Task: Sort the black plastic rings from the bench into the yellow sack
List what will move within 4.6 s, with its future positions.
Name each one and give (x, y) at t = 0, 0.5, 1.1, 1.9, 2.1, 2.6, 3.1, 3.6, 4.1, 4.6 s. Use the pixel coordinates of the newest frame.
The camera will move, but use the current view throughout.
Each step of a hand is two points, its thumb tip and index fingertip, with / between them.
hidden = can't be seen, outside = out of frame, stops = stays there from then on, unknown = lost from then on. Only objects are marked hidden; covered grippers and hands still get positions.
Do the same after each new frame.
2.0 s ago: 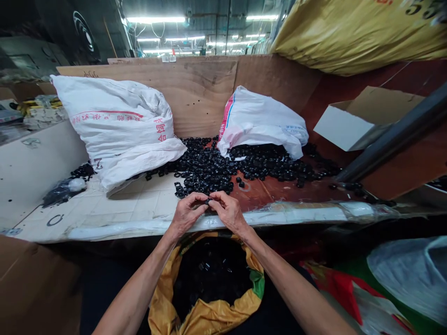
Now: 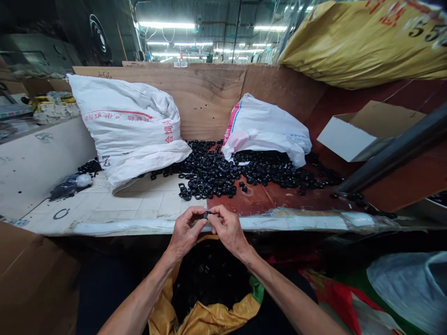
black plastic ring: (206, 215) (210, 221) (215, 229) hidden hidden hidden hidden hidden hidden hidden
left hand: (205, 220)/(205, 214) (203, 232)/(213, 226) (200, 214)/(204, 208) (205, 206)/(204, 198) (206, 208)/(205, 201) (204, 207)/(202, 198) (206, 208)/(200, 206) (203, 202)/(202, 195) (203, 204)/(202, 198) (206, 208)/(202, 200)
right hand: (210, 215)/(209, 217) (208, 219)/(211, 225) (225, 210)/(228, 214) (212, 204)/(211, 199) (212, 205)/(210, 200) (214, 206)/(213, 200) (214, 207)/(214, 201) (215, 205)/(214, 198) (217, 201)/(218, 196) (211, 207)/(207, 203)

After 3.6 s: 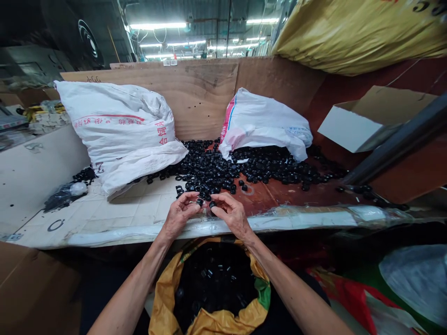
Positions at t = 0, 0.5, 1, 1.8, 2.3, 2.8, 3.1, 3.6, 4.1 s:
black plastic ring: (200, 202) (199, 203) (202, 207) (204, 208) (203, 209) (203, 208) (202, 208) (207, 216) (207, 227)
left hand: (200, 206)/(199, 198) (201, 208)/(199, 202) (204, 212)/(199, 204) (205, 213)/(204, 206) (205, 214)/(203, 206) (205, 214)/(203, 207) (204, 214)/(202, 206) (208, 220)/(206, 213) (208, 235)/(206, 226)
right hand: (213, 208)/(212, 201) (215, 203)/(216, 198) (208, 210)/(205, 207) (208, 208)/(206, 208) (209, 211)/(206, 209) (207, 210)/(205, 206) (206, 209)/(208, 215) (211, 215)/(208, 215) (212, 228)/(211, 230)

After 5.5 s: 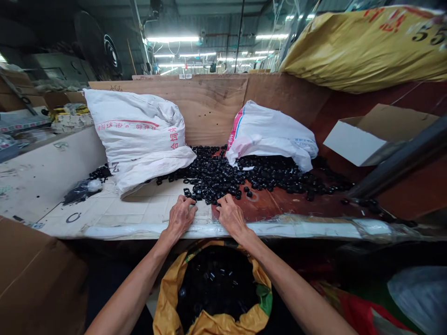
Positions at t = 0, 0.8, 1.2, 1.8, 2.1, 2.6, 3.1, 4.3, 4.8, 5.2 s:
left hand: (194, 207)/(195, 204) (211, 213)/(209, 206) (210, 214)/(210, 208) (211, 216)/(210, 211) (211, 217)/(211, 212) (211, 217)/(212, 213) (210, 217)/(210, 212) (203, 211)/(202, 206) (206, 215)/(207, 211) (207, 214)/(206, 210)
right hand: (220, 207)/(217, 205) (217, 212)/(213, 208) (214, 214)/(214, 210) (214, 214)/(213, 220) (215, 214)/(212, 212) (213, 214)/(213, 212) (214, 216)/(212, 217) (222, 207)/(221, 205) (211, 214)/(209, 211) (213, 213)/(210, 209)

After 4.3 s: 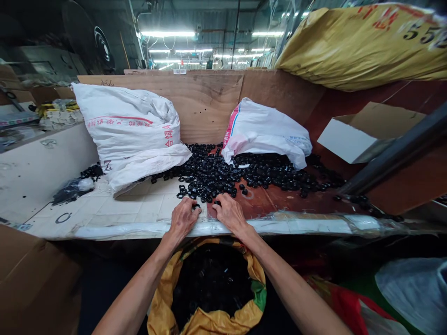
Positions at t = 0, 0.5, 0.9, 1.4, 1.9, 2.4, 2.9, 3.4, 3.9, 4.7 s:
black plastic ring: (196, 207) (202, 211) (202, 209) (204, 209) (203, 210) (203, 211) (201, 210) (202, 215) (203, 224) hidden
left hand: (197, 210)/(196, 204) (201, 214)/(201, 209) (201, 213)/(200, 209) (202, 213)/(200, 211) (202, 214)/(203, 209) (202, 215)/(204, 211) (201, 215)/(202, 210) (201, 219)/(203, 214) (203, 229)/(204, 224) (194, 204)/(195, 198)
right hand: (217, 205)/(215, 203) (206, 213)/(203, 210) (207, 212)/(204, 208) (206, 212)/(210, 211) (204, 212)/(204, 209) (204, 212)/(204, 211) (204, 212)/(207, 219) (205, 216)/(204, 218) (207, 225)/(206, 228) (212, 205)/(210, 201)

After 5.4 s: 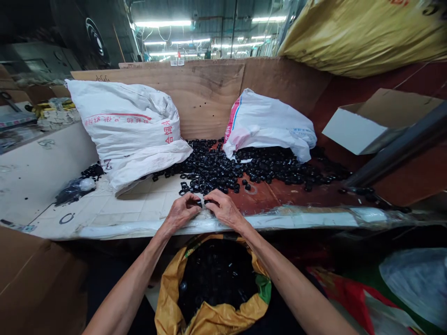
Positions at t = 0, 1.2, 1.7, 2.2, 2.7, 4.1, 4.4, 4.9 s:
right hand: (208, 203)/(203, 201) (207, 205)/(206, 203) (205, 206)/(203, 204) (205, 205)/(203, 202) (204, 204)/(204, 206) (203, 204)/(202, 198) (205, 203)/(206, 212) (206, 208)/(204, 212)

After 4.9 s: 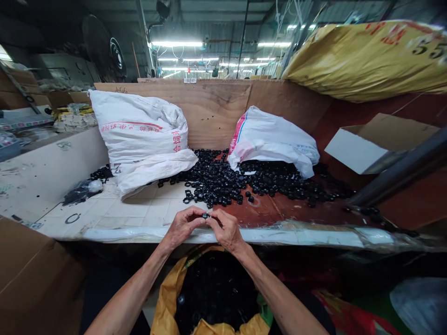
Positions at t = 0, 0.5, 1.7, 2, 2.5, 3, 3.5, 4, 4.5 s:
black plastic ring: (206, 216) (206, 218) (218, 240) (219, 241) hidden hidden hidden hidden hidden
left hand: (207, 220)/(207, 216) (206, 223)/(207, 218) (216, 246)/(218, 240) (216, 248)/(217, 242) (212, 205)/(210, 200) (208, 214)/(208, 206) (212, 218)/(209, 210) (212, 218)/(213, 212) (213, 218)/(214, 213)
right hand: (211, 217)/(208, 221) (212, 220)/(209, 223) (223, 240)/(222, 244) (223, 242)/(219, 244) (227, 205)/(225, 200) (222, 206)/(220, 206) (216, 214)/(215, 210) (216, 213)/(213, 214) (217, 214)/(213, 207)

